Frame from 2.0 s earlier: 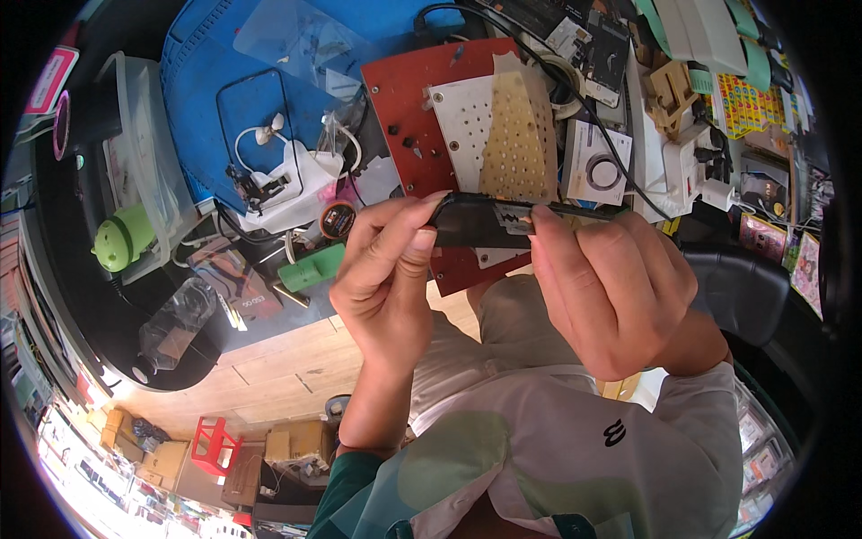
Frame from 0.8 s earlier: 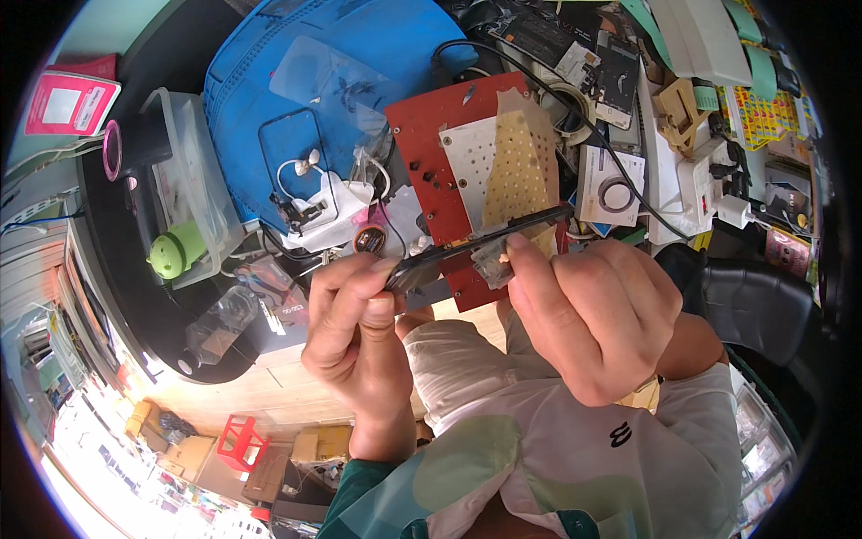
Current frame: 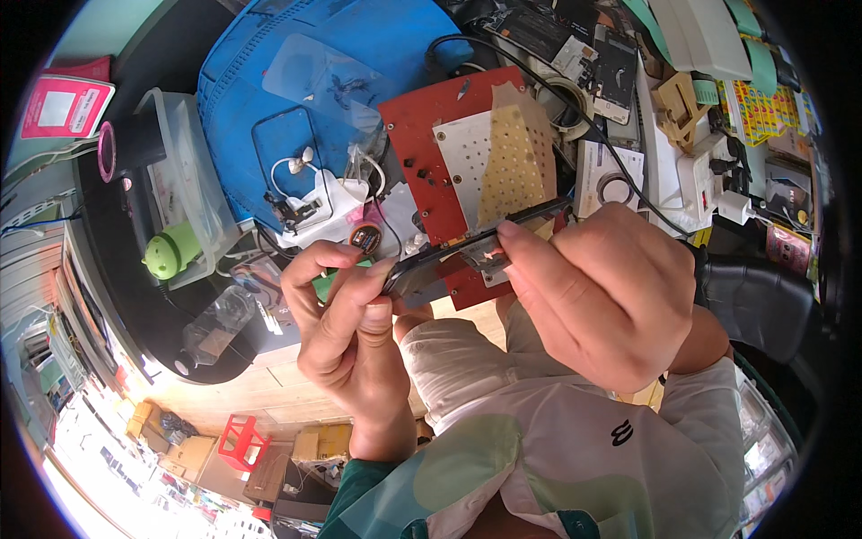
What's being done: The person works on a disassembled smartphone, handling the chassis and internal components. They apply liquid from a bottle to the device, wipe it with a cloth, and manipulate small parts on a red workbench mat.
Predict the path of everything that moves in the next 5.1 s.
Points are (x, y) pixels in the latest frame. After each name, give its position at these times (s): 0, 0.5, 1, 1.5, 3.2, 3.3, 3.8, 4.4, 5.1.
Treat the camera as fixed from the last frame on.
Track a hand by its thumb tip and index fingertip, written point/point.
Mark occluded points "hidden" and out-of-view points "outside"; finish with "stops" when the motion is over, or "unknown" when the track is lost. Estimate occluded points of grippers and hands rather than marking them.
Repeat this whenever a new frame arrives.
black smartphone chassis: (471, 245) (473, 246) (471, 247) (479, 243) (474, 239) (475, 239) (476, 230) (453, 230) (445, 227)
small clear plastic pry card: (488, 260) (494, 250) (494, 246) (497, 258) (502, 237) (503, 237) (497, 224) (475, 215) (461, 223)
left hand: (387, 305)/(374, 261) (388, 304)/(378, 263) (386, 298)/(379, 261) (389, 294)/(381, 260) (393, 291)/(389, 255) (394, 290)/(389, 254) (399, 266)/(392, 232) (401, 261)/(394, 226) (399, 258)/(392, 225)
right hand: (537, 259)/(528, 232) (533, 255)/(531, 228) (535, 252)/(536, 226) (545, 257)/(545, 230) (546, 243)/(547, 219) (548, 245)/(549, 221) (548, 239)/(532, 197) (515, 214)/(501, 188) (506, 218)/(481, 187)

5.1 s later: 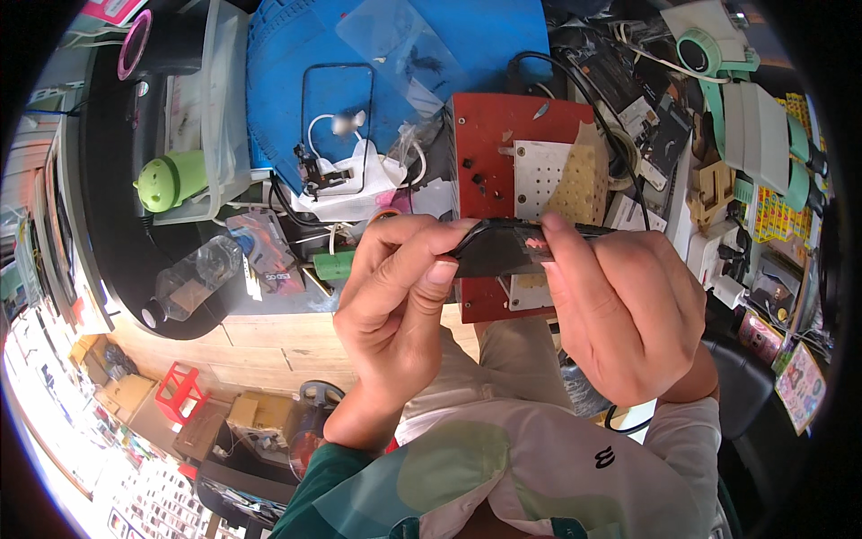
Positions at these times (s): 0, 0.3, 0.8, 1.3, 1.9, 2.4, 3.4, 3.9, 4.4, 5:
black smartphone chassis: (515, 245) (510, 243) (511, 244) (491, 244) (502, 246) (508, 238) (503, 240) (504, 242) stops
small clear plastic pry card: (532, 247) (527, 256) (540, 261) (522, 269) (528, 269) (526, 258) hidden hidden hidden hidden
left hand: (450, 262)/(456, 226) (449, 260)/(456, 225) (456, 253)/(462, 225) (469, 258)/(453, 219) (495, 268)/(474, 214) (506, 265)/(481, 196) (501, 263)/(485, 211) (500, 262)/(490, 212) (499, 261)/(488, 215) (499, 268)/(491, 222)
right hand: (570, 253)/(573, 222) (563, 258)/(566, 231) (564, 266)/(575, 244) (554, 271)/(558, 253) (551, 270)/(557, 257) (555, 264)/(559, 255) (546, 265)/(548, 255) (546, 269)/(550, 257) stops

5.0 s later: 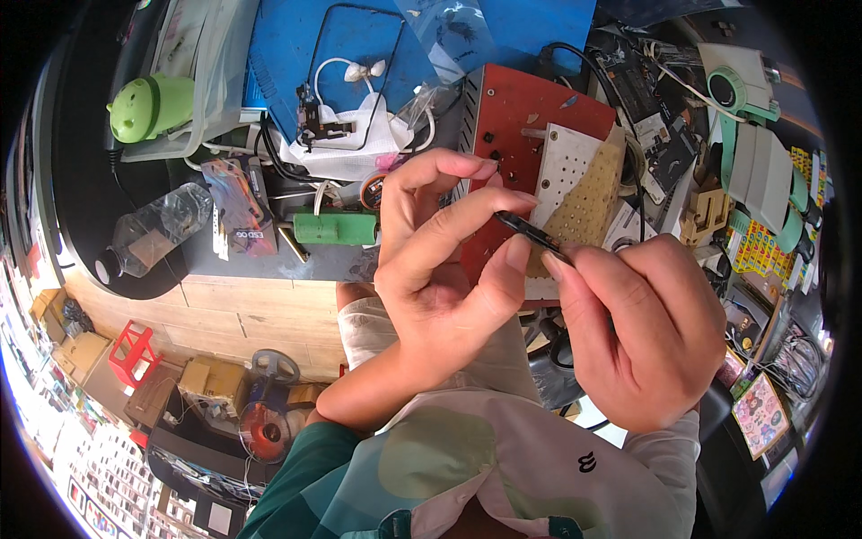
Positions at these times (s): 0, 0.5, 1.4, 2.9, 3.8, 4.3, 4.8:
black smartphone chassis: (533, 233) (532, 236) (537, 235) (236, 412) (136, 468) (85, 439) (58, 436)
left hand: (516, 253)/(521, 202) (519, 252)/(518, 203) (512, 245)/(523, 202) (149, 411)/(159, 378) (107, 438)/(96, 418) (66, 406)/(58, 388) unknown
right hand: (575, 265)/(587, 253) (574, 267)/(585, 253) (581, 274)/(585, 259) (431, 112)/(444, 91) unknown

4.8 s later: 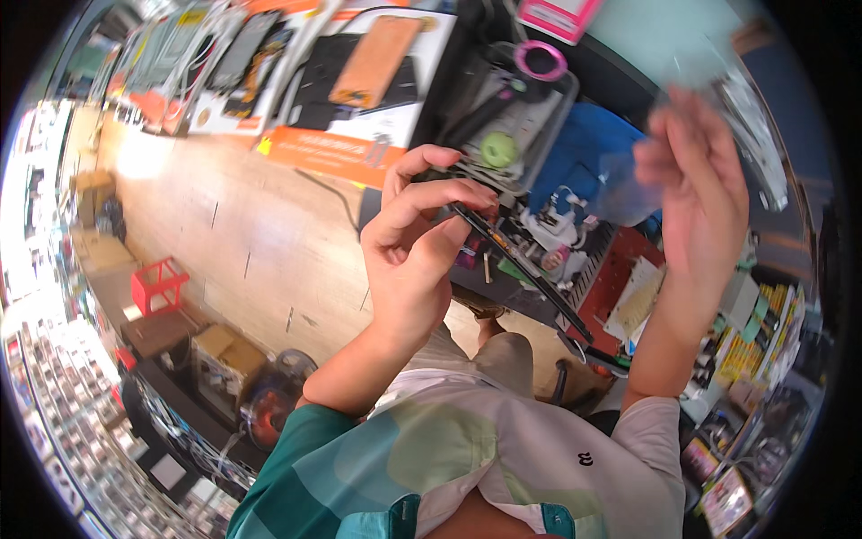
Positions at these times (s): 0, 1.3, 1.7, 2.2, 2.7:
black smartphone chassis: (523, 269) (670, 303) stops
thin transparent plastic film: (687, 81) (672, 331) (671, 321) (667, 317) (668, 314)
left hand: (455, 230)/(476, 204) (661, 297)/(666, 282) stops
right hand: (691, 130)/(670, 103) (670, 340)/(688, 331) (669, 333)/(685, 324) stops

